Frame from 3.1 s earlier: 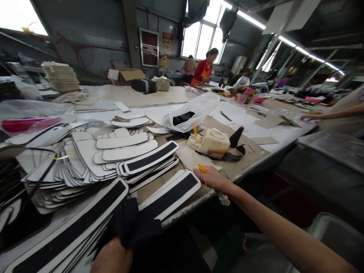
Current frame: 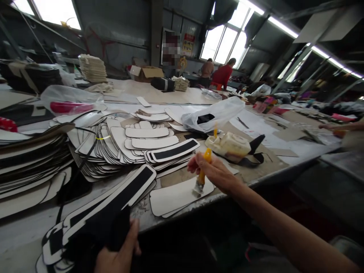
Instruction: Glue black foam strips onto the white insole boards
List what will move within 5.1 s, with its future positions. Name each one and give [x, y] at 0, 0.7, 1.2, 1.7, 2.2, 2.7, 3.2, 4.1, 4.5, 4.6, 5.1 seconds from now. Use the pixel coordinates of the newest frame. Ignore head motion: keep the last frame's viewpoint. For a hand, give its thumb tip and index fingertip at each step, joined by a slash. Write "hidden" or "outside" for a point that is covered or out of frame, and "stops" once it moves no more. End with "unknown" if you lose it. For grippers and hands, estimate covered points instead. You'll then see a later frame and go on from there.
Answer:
yellow-handled glue brush: [203, 171] [198, 185] [220, 175] [185, 201] [181, 192] [223, 176] [195, 204] [197, 221] [214, 188] [196, 192] [163, 193]
bunch of black foam strips: [108, 230] [135, 203] [135, 203] [135, 204] [133, 204] [132, 203] [131, 203] [145, 245] [135, 237] [129, 224] [139, 197]
black foam strip: hidden hidden hidden hidden hidden hidden hidden [173, 218] [213, 206] [198, 206] [179, 201]
left hand: [143, 218]/[138, 238] [159, 205]/[158, 220] unknown
right hand: [194, 156]/[189, 170] [194, 180]/[196, 184] [215, 174]/[215, 176] [188, 196]/[188, 198] [184, 185]/[185, 188] [222, 174]/[221, 176] [195, 206]/[192, 206] [180, 199]/[179, 208] [201, 195]/[207, 197] [192, 202]/[196, 201] [164, 201]/[169, 199]

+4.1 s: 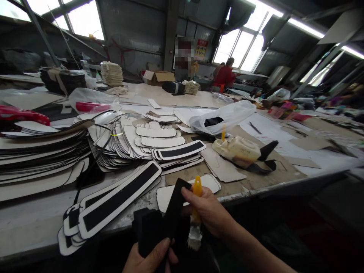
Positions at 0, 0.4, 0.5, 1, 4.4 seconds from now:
yellow-handled glue brush: [196, 212] [216, 186] [198, 189] [167, 188] [225, 175]
bunch of black foam strips: [148, 230] [140, 222] [135, 211] [145, 189] [149, 189]
black foam strip: [174, 209] [213, 203] [200, 202] [182, 198] [189, 191]
left hand: [171, 234]/[176, 257] [163, 223]/[163, 234] [157, 208]/[154, 212] [162, 193]/[160, 207] [164, 196]/[160, 215]
right hand: [182, 191]/[180, 200] [203, 191]/[208, 195] [194, 197]/[197, 197] [167, 196]/[172, 194] [215, 174]/[220, 179]

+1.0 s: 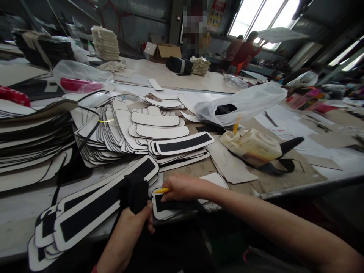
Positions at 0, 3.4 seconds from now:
yellow-handled glue brush: [163, 191] [236, 178]
black foam strip: [181, 204] [190, 197]
left hand: [156, 200]/[153, 218] [159, 204]/[152, 228]
right hand: [163, 201]/[170, 199] [223, 177]/[228, 183]

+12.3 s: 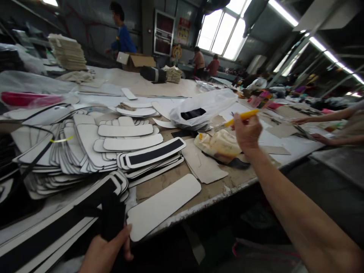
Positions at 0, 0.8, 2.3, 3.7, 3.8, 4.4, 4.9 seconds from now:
yellow-handled glue brush: [234, 121] [155, 208] [193, 188] [207, 182] [201, 186] [205, 183] [163, 221]
bunch of black foam strips: [109, 216] [99, 220] [101, 222] [93, 224] [82, 237] [96, 234] [81, 270]
left hand: [131, 224]/[126, 251] [124, 229]/[122, 256] [126, 228]/[124, 258] [120, 230]/[111, 269] [112, 235]/[109, 269] [126, 232]/[122, 266] [104, 262]/[116, 272]
right hand: [237, 116]/[237, 119] [162, 194]/[165, 196] [210, 185]/[204, 180] [211, 182]/[205, 180] [205, 185]/[198, 184] [208, 178]/[204, 176] [153, 225]/[154, 232]

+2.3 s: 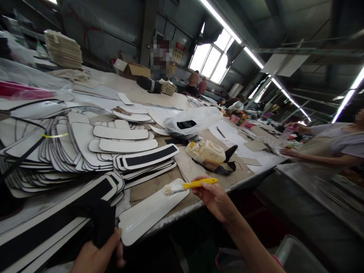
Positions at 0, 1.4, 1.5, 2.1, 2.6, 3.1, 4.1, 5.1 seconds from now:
yellow-handled glue brush: [189, 186] [202, 180] [198, 182] [199, 183] [168, 210] [139, 237] [159, 224] outside
bunch of black foam strips: [100, 218] [93, 219] [82, 231] [93, 231] [90, 255] [100, 267] [112, 262] outside
black foam strip: hidden hidden hidden hidden hidden hidden [139, 239] [155, 267]
left hand: [125, 225]/[121, 255] [120, 225]/[109, 264] [113, 230]/[108, 264] [125, 229]/[119, 263] [113, 247]/[124, 258] [123, 262]/outside [134, 256]/outside outside
right hand: [204, 183]/[199, 179] [206, 180]/[201, 178] [201, 181]/[195, 181] [202, 178]/[198, 177] [160, 212]/[158, 220] [122, 243]/[132, 265] [136, 234]/[156, 231] outside

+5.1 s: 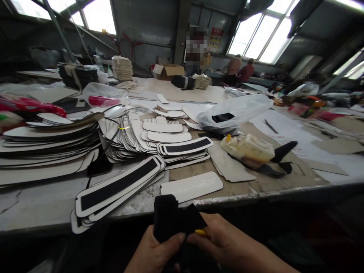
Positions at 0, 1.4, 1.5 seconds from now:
yellow-handled glue brush: [200, 233] [189, 180] [189, 181]
bunch of black foam strips: [168, 220] [149, 183] [148, 183]
black foam strip: [192, 220] [186, 190] [186, 190]
left hand: [188, 232]/[188, 241] [165, 188]/[160, 203] [166, 188]/[160, 203]
right hand: [190, 239]/[179, 237] [184, 184]/[189, 189] [184, 185]/[188, 189]

